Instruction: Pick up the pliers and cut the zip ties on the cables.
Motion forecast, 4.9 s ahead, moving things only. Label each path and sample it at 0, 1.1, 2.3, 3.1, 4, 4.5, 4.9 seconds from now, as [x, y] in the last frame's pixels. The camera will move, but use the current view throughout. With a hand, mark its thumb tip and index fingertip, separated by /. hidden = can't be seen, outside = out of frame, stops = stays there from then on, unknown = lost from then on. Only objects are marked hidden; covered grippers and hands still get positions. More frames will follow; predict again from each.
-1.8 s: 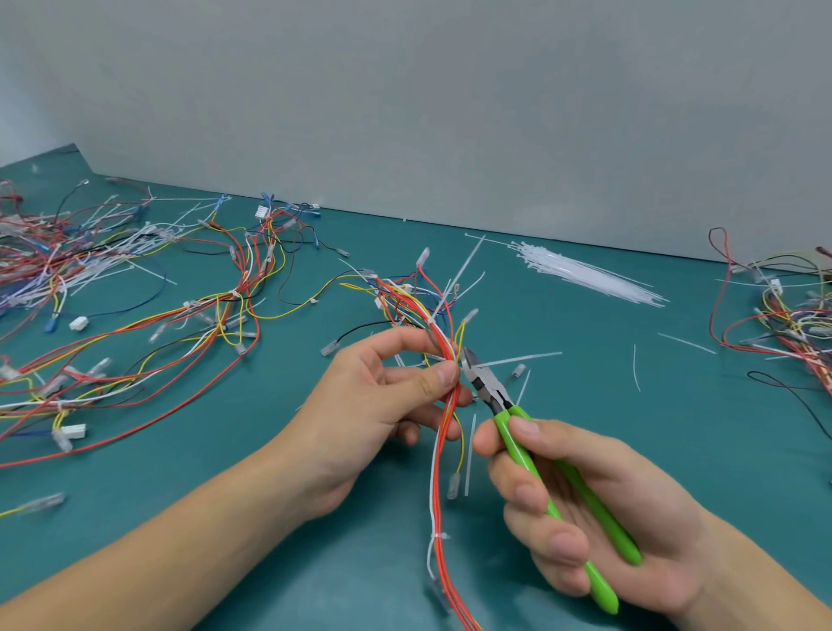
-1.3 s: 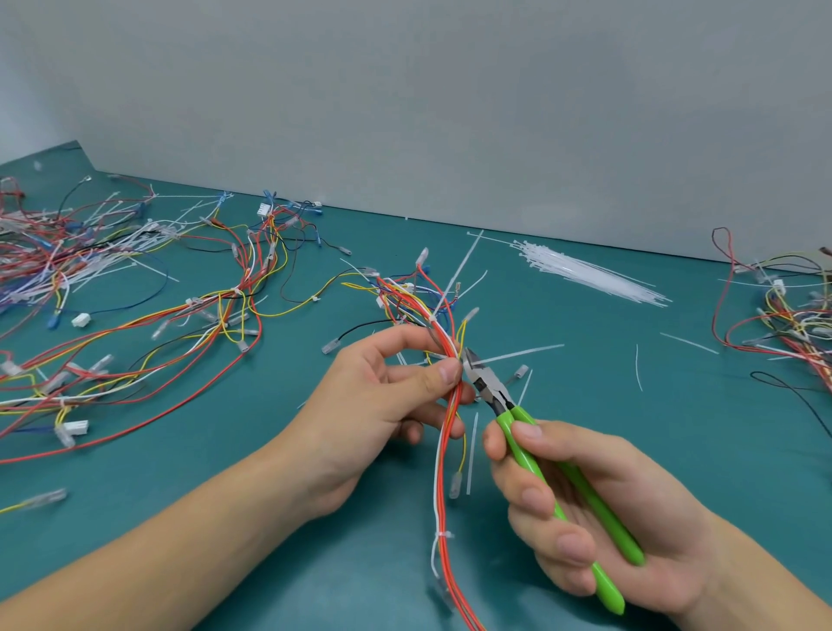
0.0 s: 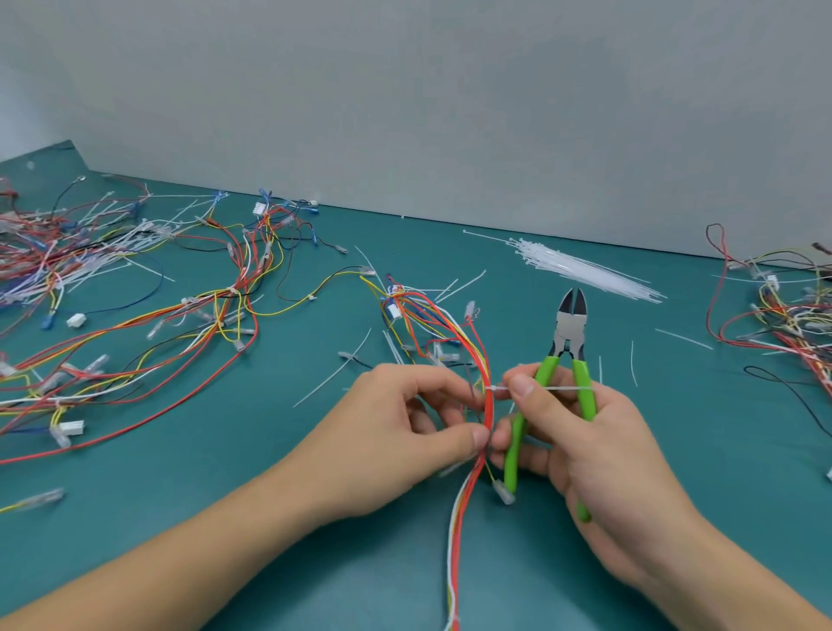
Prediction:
green-handled cutting pliers: [562, 388] [525, 435] [530, 449] [561, 414] [548, 398] [542, 401] [533, 406]
red and multicolored cable bundle: [477, 468] [458, 448] [465, 450] [467, 460] [482, 499] [512, 506] [512, 497]
left hand: [480, 429]/[486, 406] [446, 362]/[449, 356] [449, 360]/[462, 344] [456, 369]/[468, 350] [487, 485]/[495, 491] [426, 339]/[451, 359] [429, 316]/[430, 317]
right hand: [515, 385]/[496, 390] [497, 402]/[469, 429] [510, 402]/[484, 463] [535, 369]/[525, 401] [487, 416]/[487, 400] [485, 434]/[462, 400] [483, 436]/[466, 408]

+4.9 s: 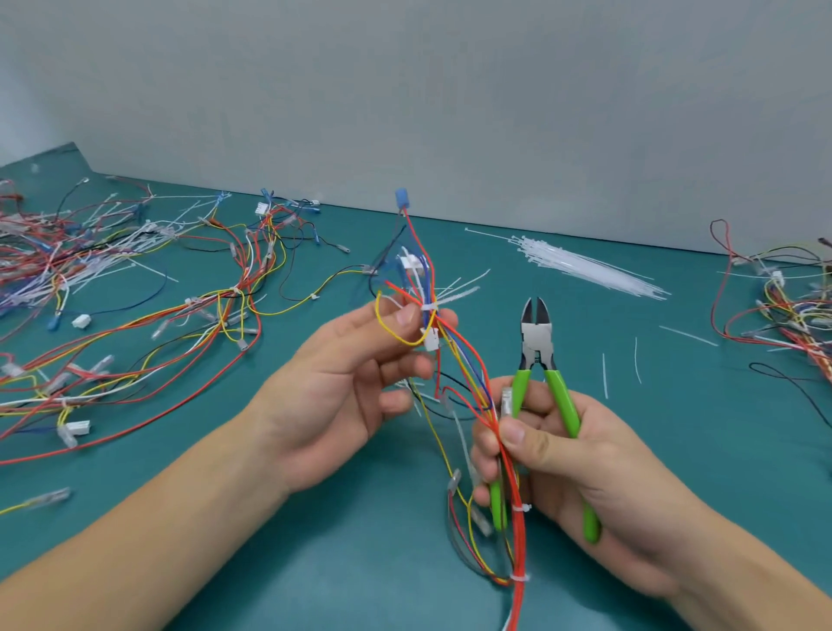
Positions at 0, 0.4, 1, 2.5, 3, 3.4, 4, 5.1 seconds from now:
green-handled cutting pliers: [537, 403] [582, 378] [580, 375] [574, 372] [584, 369] [591, 364] [573, 371] [580, 376]
red and multicolored cable bundle: [516, 494] [524, 476] [527, 512] [544, 510] [543, 511] [539, 511] [536, 516] [528, 507]
left hand: [431, 315]/[433, 316] [439, 334]/[413, 318] [482, 370]/[449, 352] [485, 374]/[485, 359] [477, 375]/[476, 353] [470, 355]/[478, 336] [479, 380]/[470, 362] [469, 373]/[459, 329]
right hand: [486, 434]/[469, 407] [516, 392]/[526, 365] [519, 394]/[510, 384] [514, 382]/[507, 376] [515, 375]/[512, 370] [532, 366]/[526, 361] [510, 377]/[505, 374] [535, 362]/[524, 355]

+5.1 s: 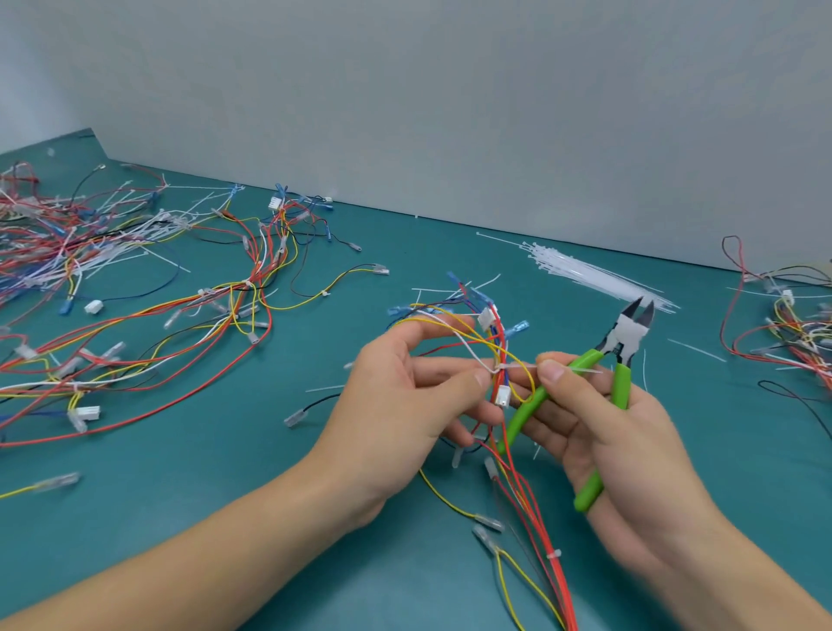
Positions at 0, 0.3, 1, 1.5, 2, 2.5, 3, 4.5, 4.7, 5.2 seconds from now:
green-handled cutting pliers: [593, 385] [598, 384] [592, 376] [559, 395] [549, 404] [545, 405] [579, 382] [622, 387] [628, 384] [646, 376]
red and multicolored cable bundle: [536, 514] [551, 515] [527, 499] [528, 492] [539, 503] [541, 509] [545, 511] [617, 490] [625, 490] [631, 470]
short black wire with clear connectors: [322, 399] [322, 399] [322, 399] [322, 399] [322, 399] [322, 399] [322, 399] [322, 399] [443, 377] [437, 376]
left hand: [481, 377]/[473, 333] [464, 369]/[476, 373] [462, 349]/[470, 362] [453, 337]/[467, 342] [477, 355]/[487, 359] [482, 356]/[494, 356] [472, 354]/[484, 361] [340, 330]/[378, 296] [353, 363]/[405, 346] [410, 373]/[428, 366]
right hand: [547, 369]/[537, 362] [563, 356]/[549, 353] [565, 385]/[533, 369] [540, 407]/[553, 425] [526, 411]/[534, 428] [520, 410]/[533, 432] [556, 367]/[535, 397] [572, 375]/[566, 365] [577, 371]/[572, 362] [598, 365]/[594, 350]

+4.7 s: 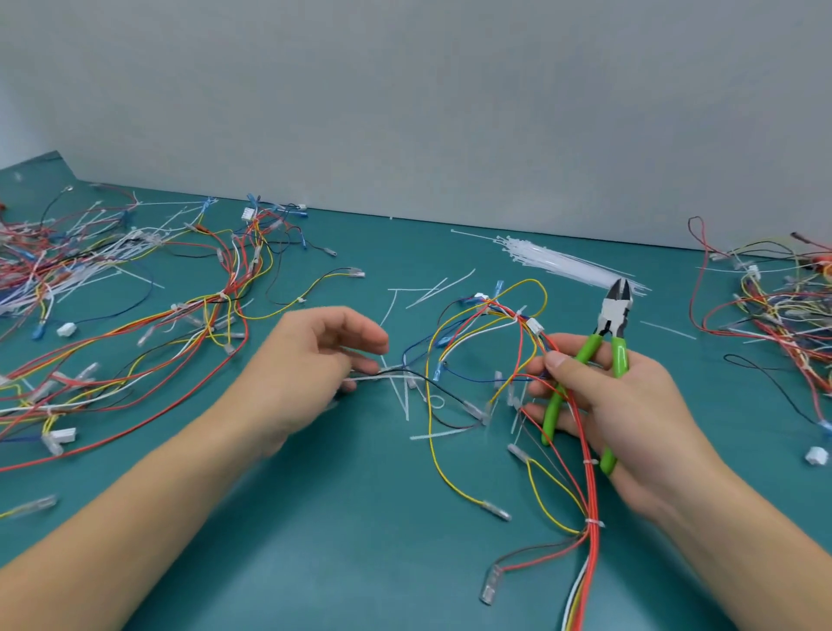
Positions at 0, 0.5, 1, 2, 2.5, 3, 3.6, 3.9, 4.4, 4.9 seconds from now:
green-handled cutting pliers: [597, 367] [615, 358] [616, 343] [587, 365] [592, 362] [581, 386] [534, 417] [537, 419] [533, 421] [528, 417]
red and multicolored cable bundle: [588, 468] [593, 449] [597, 478] [597, 478] [597, 478] [597, 478] [537, 364] [529, 362] stops
short black wire with clear connectors: [413, 373] [408, 373] [322, 375] [303, 396] [341, 238] stops
looped white zip tie: hidden hidden hidden hidden hidden hidden [476, 339] [485, 336] [485, 322] [494, 339]
left hand: [329, 366]/[378, 346] [387, 372]/[404, 364] [304, 320]/[320, 357] [317, 381]/[318, 361] [314, 184]/[311, 150] [451, 367]/[444, 368] [440, 345]/[453, 341] [442, 347]/[455, 348] [444, 352]/[460, 352] [451, 356]/[464, 351]
right hand: [548, 358]/[544, 350] [568, 351]/[564, 337] [586, 327]/[566, 324] [559, 338]/[529, 345] [557, 347]/[523, 349] [542, 352]/[479, 392] [514, 384]/[443, 415] stops

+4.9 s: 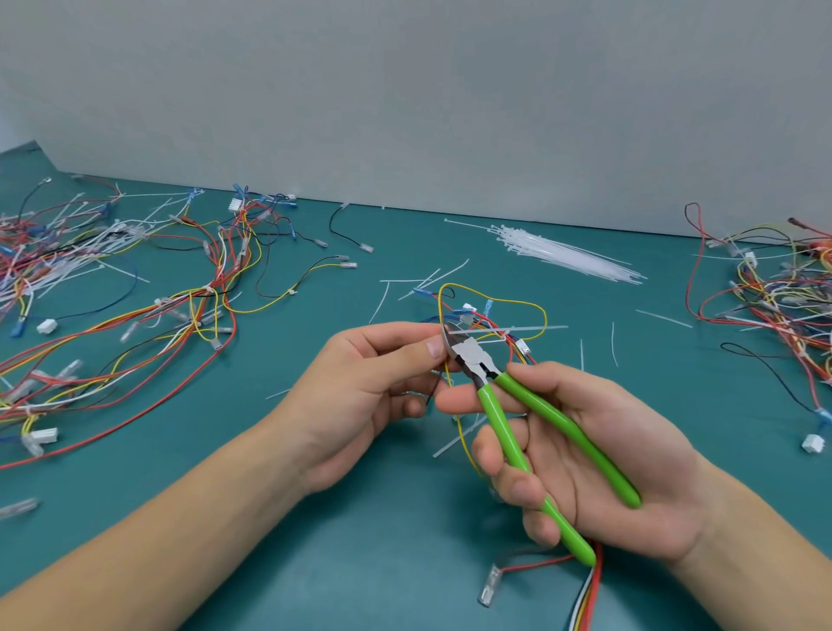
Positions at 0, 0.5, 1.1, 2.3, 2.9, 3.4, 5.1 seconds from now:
green-handled cutting pliers: [521, 415] [516, 411] [628, 331] [621, 360] [632, 387] stops
red and multicolored cable bundle: [520, 355] [520, 352] [585, 465] [616, 471] [562, 464] [562, 375] [520, 224]
looped white zip tie: [487, 330] [478, 321] [356, 551] stops
left hand: [443, 349]/[457, 344] [441, 346]/[460, 340] [371, 283]/[394, 285] [368, 277]/[397, 270] [407, 306]/[447, 290] [500, 428]/[570, 377] [409, 331]/[441, 327]

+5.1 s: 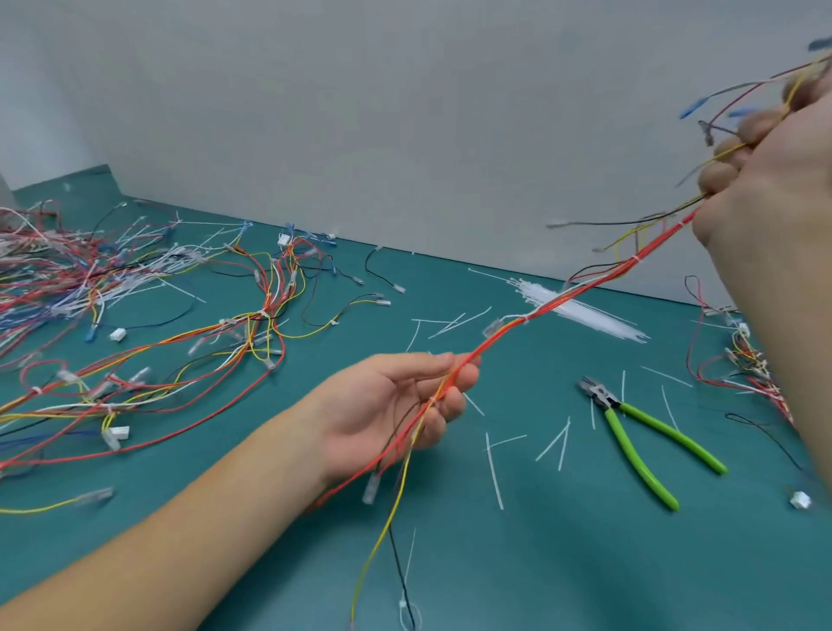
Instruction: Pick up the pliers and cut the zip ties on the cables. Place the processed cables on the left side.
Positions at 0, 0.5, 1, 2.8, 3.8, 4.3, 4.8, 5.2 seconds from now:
green-handled cutting pliers: [637, 429] [637, 429] [637, 429] [637, 429] [637, 429] [635, 411] [634, 400] [668, 396]
red and multicolored cable bundle: [572, 293] [641, 310] [603, 368] hidden [250, 348] stops
left hand: [459, 366]/[481, 365] [460, 403]/[497, 375] [365, 279]/[439, 311] unknown

